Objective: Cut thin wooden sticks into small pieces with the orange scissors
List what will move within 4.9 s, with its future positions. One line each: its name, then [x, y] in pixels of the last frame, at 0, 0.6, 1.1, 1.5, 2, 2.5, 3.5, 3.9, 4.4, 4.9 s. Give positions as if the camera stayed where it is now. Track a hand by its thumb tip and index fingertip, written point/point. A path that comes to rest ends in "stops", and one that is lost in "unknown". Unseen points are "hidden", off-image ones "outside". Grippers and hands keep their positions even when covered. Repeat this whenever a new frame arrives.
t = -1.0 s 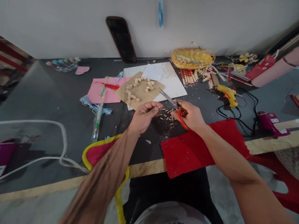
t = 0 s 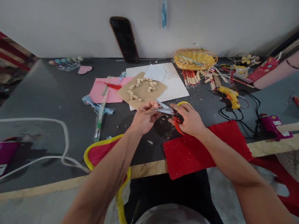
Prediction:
scissors with orange and yellow handles: [174, 114] [175, 114] [175, 115] [175, 115] [175, 115] [190, 100] [185, 102] [185, 103] [178, 110] [176, 110]
short thin wooden stick: [158, 109] [160, 109] [160, 109] [161, 109] [160, 108] [165, 113] hidden hidden hidden hidden
short thin wooden stick: hidden hidden hidden hidden hidden hidden hidden [172, 105] [161, 104] [162, 106]
left hand: [161, 106]/[157, 110] [163, 109]/[158, 107] [164, 111]/[160, 109] [165, 111]/[161, 109] [165, 110]/[161, 108] [164, 113]/[166, 113] [171, 110]/[171, 110] [172, 108]/[173, 106] [162, 105]/[160, 103] [164, 106]/[161, 107]
right hand: [170, 120]/[170, 105] [170, 120]/[171, 105] [171, 120]/[171, 105] [171, 119]/[172, 105] [172, 119]/[171, 107] [183, 105]/[186, 95] [182, 106]/[183, 95] [181, 106]/[182, 96] [175, 115]/[174, 102] [174, 115]/[173, 102]

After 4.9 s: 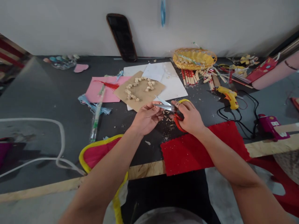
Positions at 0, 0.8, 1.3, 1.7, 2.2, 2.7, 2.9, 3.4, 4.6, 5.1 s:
scissors with orange and yellow handles: [174, 111] [173, 114] [173, 114] [173, 114] [174, 113] [174, 113] [173, 113] [184, 105] [184, 101] [177, 109]
short thin wooden stick: [160, 106] [160, 109] [160, 109] [161, 109] [161, 110] [161, 111] [161, 111] [166, 110] hidden hidden
left hand: [162, 106]/[158, 108] [162, 108]/[158, 109] [163, 110]/[159, 111] [164, 110]/[160, 111] [164, 111]/[160, 112] [163, 109]/[160, 111] [164, 109]/[159, 110] [166, 111]/[166, 111] [172, 111]/[174, 112] [168, 106]/[163, 107]
right hand: [173, 115]/[171, 102] [170, 118]/[169, 106] [167, 121]/[170, 106] [167, 121]/[169, 106] [168, 120]/[170, 105] [169, 119]/[170, 106] [168, 120]/[170, 106] [177, 110]/[180, 99] [180, 104]/[182, 96] [174, 115]/[173, 102]

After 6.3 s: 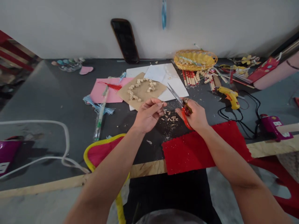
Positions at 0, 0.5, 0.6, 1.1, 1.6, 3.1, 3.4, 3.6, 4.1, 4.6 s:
scissors with orange and yellow handles: [183, 106] [177, 110] [176, 111] [176, 113] [177, 114] [176, 114] [175, 114] [177, 112] [183, 105] [181, 106]
left hand: [163, 104]/[161, 103] [164, 105]/[159, 102] [164, 106]/[159, 102] [164, 107]/[158, 101] [164, 108]/[158, 102] [164, 110]/[157, 102] [164, 110]/[157, 102] [164, 109]/[158, 103] [163, 112]/[167, 112] [165, 116]/[168, 118]
right hand: [178, 110]/[179, 100] [174, 115]/[174, 103] [173, 116]/[173, 104] [172, 119]/[172, 107] [173, 120]/[172, 107] [170, 122]/[171, 106] [171, 120]/[170, 108] [174, 116]/[174, 105] [179, 108]/[181, 98] [178, 109]/[179, 99]

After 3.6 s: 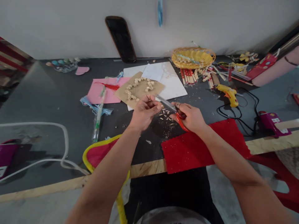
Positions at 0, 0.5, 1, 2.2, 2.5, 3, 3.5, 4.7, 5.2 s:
scissors with orange and yellow handles: [176, 111] [182, 103] [180, 104] [187, 103] stops
pale wooden stick piece: hidden hidden hidden [147, 202] [147, 202] [155, 182] [164, 159] [172, 111] [169, 109]
left hand: [163, 108]/[156, 102] [162, 112]/[166, 111] [164, 115]/[167, 117] [163, 112]/[170, 113] [164, 113]/[170, 114] [164, 113]/[170, 115] [166, 110]/[169, 109] [170, 112]/[171, 111] [167, 108]/[168, 108]
right hand: [173, 115]/[173, 104] [178, 107]/[179, 97] [177, 108]/[178, 98] [185, 115]/[187, 106] [160, 199]/[154, 201] [153, 202]/[153, 203] [172, 160]/[164, 162] [177, 113]/[176, 113] [176, 116]/[176, 118]

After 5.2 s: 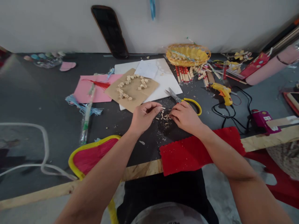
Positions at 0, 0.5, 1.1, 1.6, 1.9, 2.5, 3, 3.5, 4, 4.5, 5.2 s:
scissors with orange and yellow handles: [182, 103] [182, 103] [182, 103] [182, 103] [182, 103] [182, 103] [182, 103] [180, 104] [180, 102] [172, 106] [169, 111]
pale wooden stick piece: [163, 108] [167, 112] [167, 111] [168, 112] [169, 113] [169, 114] [169, 113] [164, 105] [151, 97] [148, 95] [153, 101]
left hand: [161, 108]/[161, 107] [167, 114]/[167, 113] [167, 113]/[166, 113] [168, 113]/[169, 112] [170, 116]/[169, 115] [169, 115]/[169, 118] [169, 114]/[169, 116] [162, 106]/[163, 109] [151, 98]/[151, 101] [147, 97]/[149, 99] [155, 101]/[156, 105]
right hand: [171, 115]/[170, 117] [171, 112]/[170, 114] [171, 112]/[169, 112] [172, 111]/[171, 113] [172, 113]/[171, 115] [172, 113]/[170, 114] [171, 114]/[170, 115] [181, 105]/[182, 102] [183, 109]/[185, 100] [168, 124]/[171, 97] [165, 131]/[164, 104]

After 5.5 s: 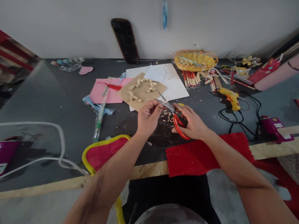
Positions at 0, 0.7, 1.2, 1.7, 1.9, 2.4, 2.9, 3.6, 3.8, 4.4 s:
pale wooden stick piece: [163, 104] [164, 104] [166, 105] [166, 105] [165, 104] [166, 109] [167, 104] [167, 106] stops
left hand: [163, 104]/[164, 107] [164, 105]/[165, 109] [165, 108]/[165, 107] [165, 108]/[163, 110] [164, 107]/[164, 108] [166, 109]/[163, 110] [166, 108]/[163, 110] [168, 109]/[166, 109] stops
right hand: [171, 133]/[173, 106] [174, 127]/[172, 106] [173, 130]/[173, 106] [173, 130]/[173, 107] [173, 129]/[173, 107] [173, 130]/[172, 107] [175, 129]/[174, 113] [173, 131]/[173, 108] stops

